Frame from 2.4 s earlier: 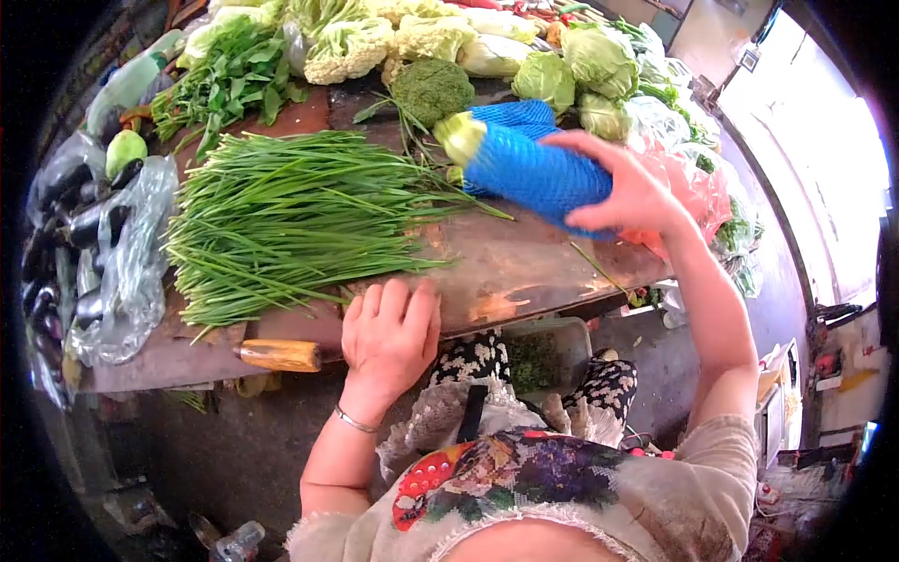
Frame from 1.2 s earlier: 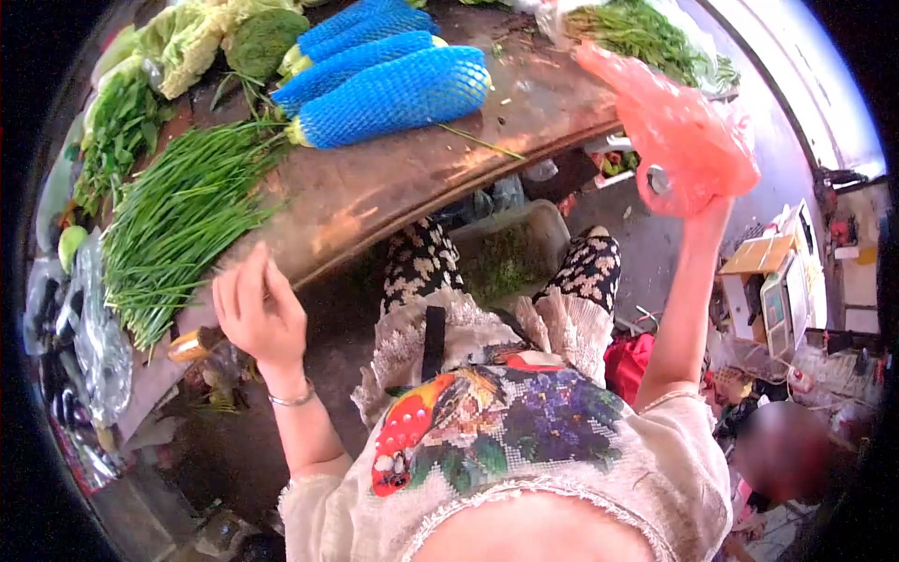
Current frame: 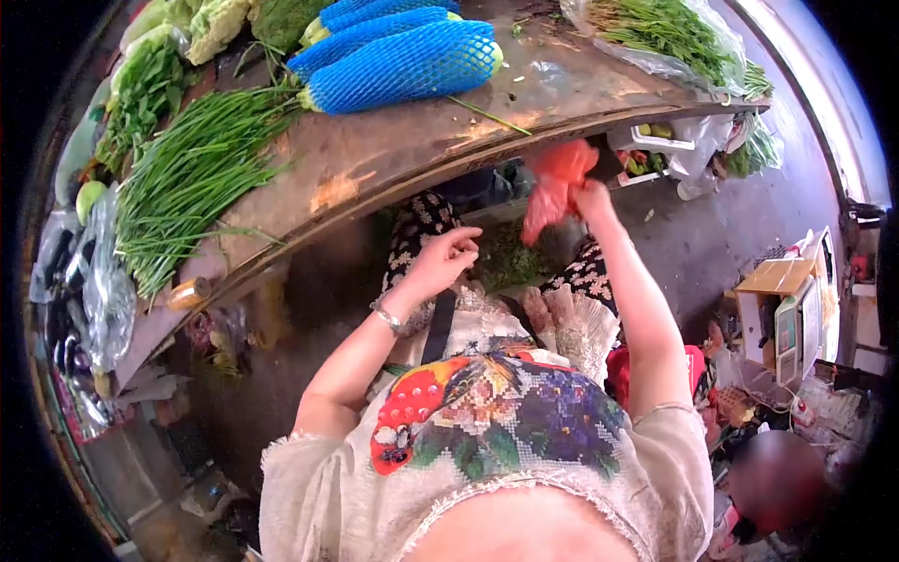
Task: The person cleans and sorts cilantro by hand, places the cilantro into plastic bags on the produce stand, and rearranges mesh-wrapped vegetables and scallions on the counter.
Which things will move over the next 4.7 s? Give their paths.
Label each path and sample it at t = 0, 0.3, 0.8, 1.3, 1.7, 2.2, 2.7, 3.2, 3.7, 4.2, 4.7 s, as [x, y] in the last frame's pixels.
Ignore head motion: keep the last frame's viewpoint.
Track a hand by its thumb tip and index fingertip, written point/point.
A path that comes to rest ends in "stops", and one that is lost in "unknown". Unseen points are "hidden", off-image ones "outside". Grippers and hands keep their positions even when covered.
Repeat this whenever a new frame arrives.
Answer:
pink-red plastic bag: [556, 180] [549, 157] stops
left hand: [473, 257]/[479, 233] [445, 273]/[450, 255] [412, 292]/[411, 262] [317, 347]/[309, 335] [144, 300]/[103, 251] [190, 242]/[163, 168] [189, 214]/[175, 164] [194, 218]/[175, 151] [192, 214]/[181, 111] [190, 196]/[190, 128] [188, 184]/[180, 86]
right hand: [566, 189]/[566, 185] [574, 184]/[570, 184] [564, 236]/[560, 228] [561, 230]/[556, 222] [568, 223]/[564, 216] [567, 223]/[564, 214] [564, 225]/[562, 217] [568, 227]/[567, 213] [565, 225]/[561, 216] stops

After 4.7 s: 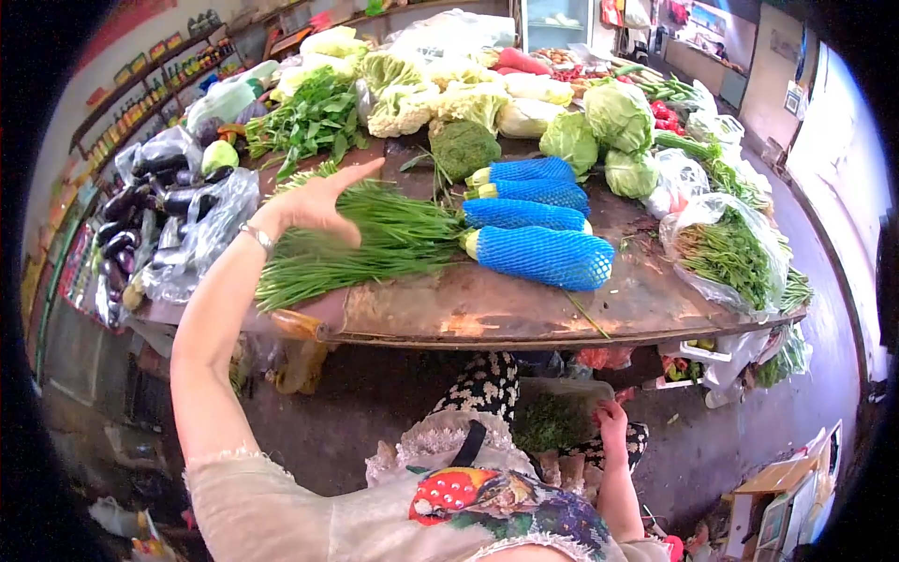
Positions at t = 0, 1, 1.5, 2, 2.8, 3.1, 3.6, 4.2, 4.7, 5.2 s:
left hand: [358, 248]/[380, 161] [370, 188]/[343, 192] [373, 191]/[350, 191] [366, 184]/[341, 188] [490, 397]/[524, 351] [586, 397]/[572, 395] [645, 384]/[685, 354] [680, 343]/[701, 311] [677, 338]/[699, 306] [675, 332]/[697, 304]
right hand: [601, 410]/[599, 403] [602, 411]/[603, 404] [604, 410]/[604, 402] [605, 410]/[606, 404] [602, 409]/[601, 405] [604, 409]/[605, 410] [630, 457]/[655, 447] [574, 537]/[572, 536] stops

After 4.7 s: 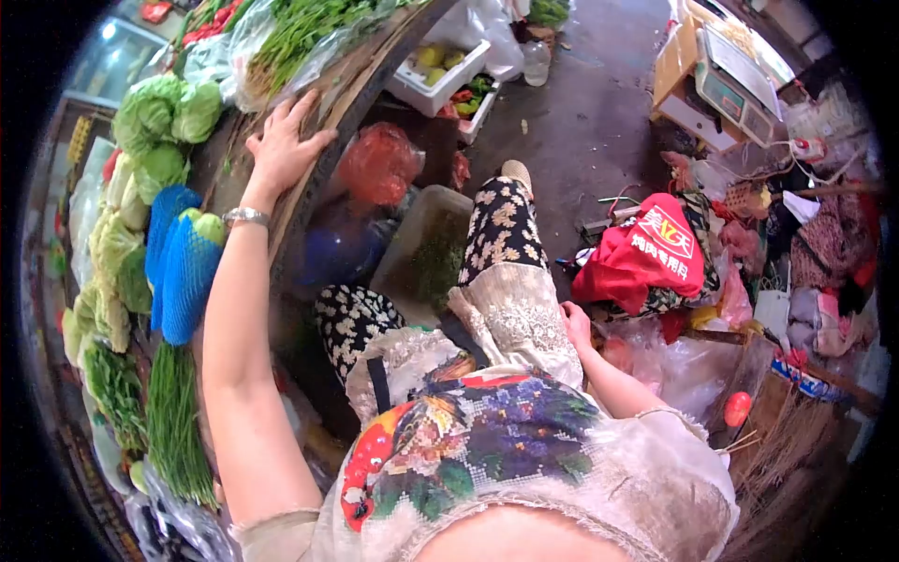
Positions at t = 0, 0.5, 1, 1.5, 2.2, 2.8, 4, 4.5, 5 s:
translucent plastic tub of leaf trimmings: [428, 253] [428, 253] [428, 253] [428, 253] [445, 235] [441, 167] [396, 163] [396, 158] [473, 162]
right hand: [555, 306]/[558, 307] [555, 309]/[558, 306] [559, 283]/[550, 281] [493, 204]/[494, 201] [497, 199]/[502, 197] [512, 145]/[515, 152] [405, 180]/[405, 184] [436, 155]/[443, 162] [533, 148]/[540, 152]

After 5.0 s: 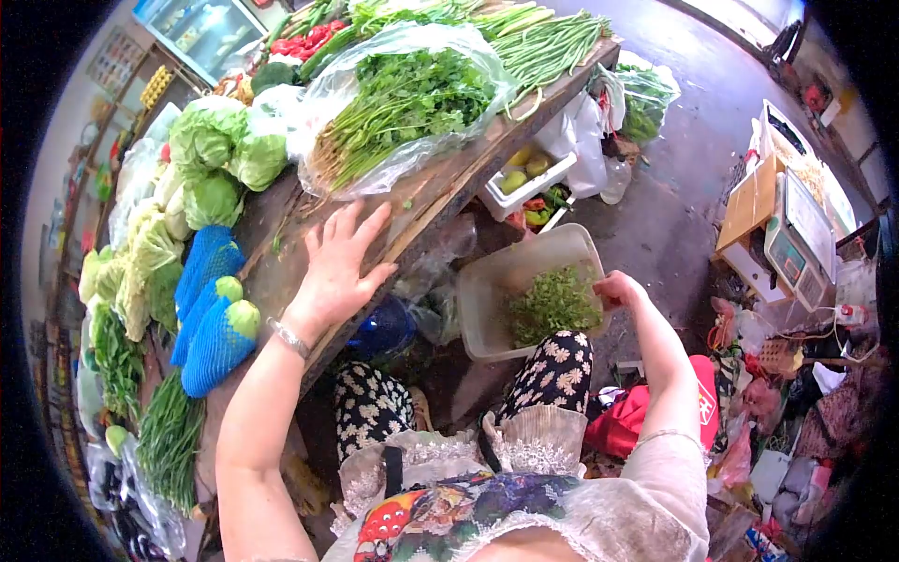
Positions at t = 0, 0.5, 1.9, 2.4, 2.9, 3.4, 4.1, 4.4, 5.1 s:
translucent plastic tub of leaf trimmings: [531, 292] [563, 292] [591, 266] stops
clear plastic bag of cilantro: [403, 108] [403, 108] [401, 98] [359, 147] [325, 160] stops
left hand: [385, 268]/[383, 208] [389, 269]/[386, 208] [373, 173]/[349, 111] [307, 227]/[315, 163] [354, 202]/[320, 127] [396, 186]/[375, 135] [431, 222]/[429, 164] [433, 223]/[432, 164] [393, 220]/[416, 153]
right hand: [593, 290]/[598, 295] [619, 274]/[623, 268] [501, 348]/[498, 337] [501, 341]/[499, 332] [501, 341]/[498, 330] [505, 340]/[501, 330] [514, 334]/[511, 322] [515, 337]/[512, 324] [537, 354]/[533, 341]

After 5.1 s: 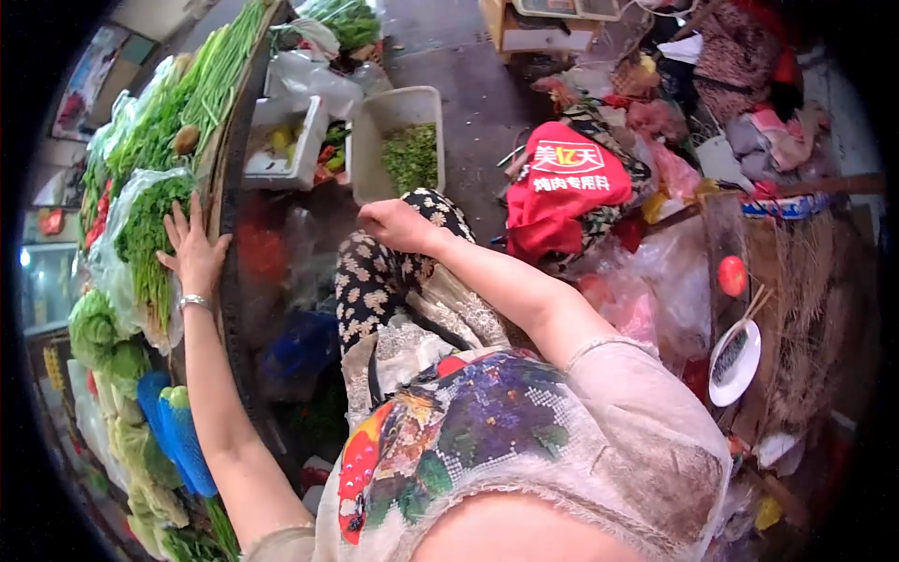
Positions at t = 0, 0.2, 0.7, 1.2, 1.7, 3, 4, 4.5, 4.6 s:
left hand: [219, 241]/[195, 192] [216, 240]/[193, 191] [222, 226]/[197, 184] [223, 238]/[195, 186] [237, 240]/[202, 190] [395, 237]/[392, 222] [381, 246]/[378, 245] [370, 253]/[368, 247] [367, 251]/[366, 250]
right hand: [370, 224]/[361, 220] [389, 225]/[382, 221] [471, 243]/[470, 209] [509, 253]/[514, 216] [484, 248]/[484, 214] [456, 243]/[453, 209] [456, 140]/[464, 118] [185, 47]/[195, 34] [312, 95]/[314, 90]

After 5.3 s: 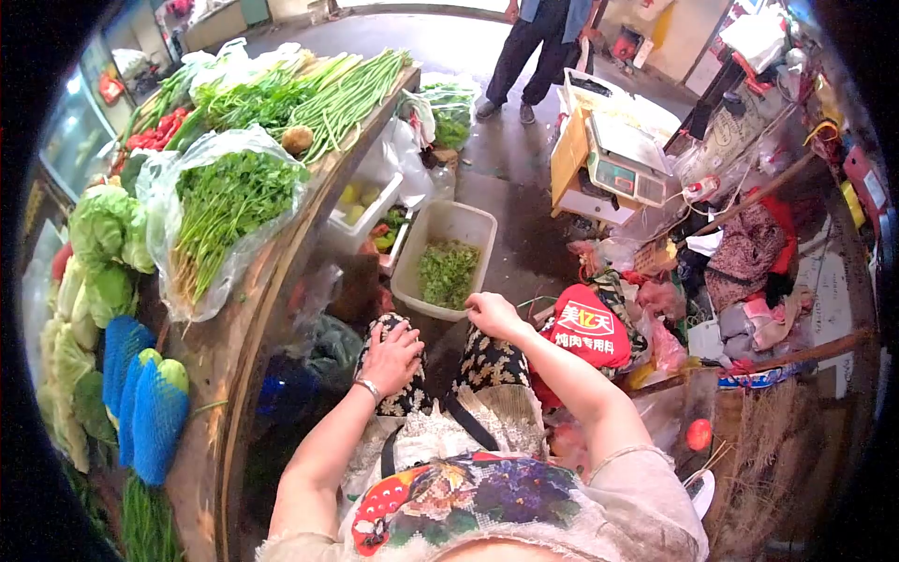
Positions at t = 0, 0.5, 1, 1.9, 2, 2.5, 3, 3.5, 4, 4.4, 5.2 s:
bundle with red printed apron and patterned cloth: [584, 333] [584, 333] [584, 333] [584, 333] [584, 333] [584, 333] [584, 333] [571, 347] [587, 338] [615, 325] [614, 325]
left hand: [418, 361]/[421, 346] [416, 358]/[419, 345] [418, 357]/[420, 344] [410, 348]/[411, 335] [410, 348]/[413, 334] [419, 353]/[426, 338] [422, 349]/[428, 337] [420, 346]/[425, 337] [419, 343]/[423, 334] [412, 342]/[418, 332] [411, 349]/[417, 336]
right hand: [470, 313]/[469, 305] [471, 320]/[469, 314] [465, 316]/[465, 312] [462, 325]/[460, 313] [444, 298]/[447, 284] [478, 283]/[475, 266] [592, 380]/[604, 380] [580, 375]/[572, 380] [598, 369]/[594, 375] [624, 356]/[619, 362] [532, 406]/[529, 404]

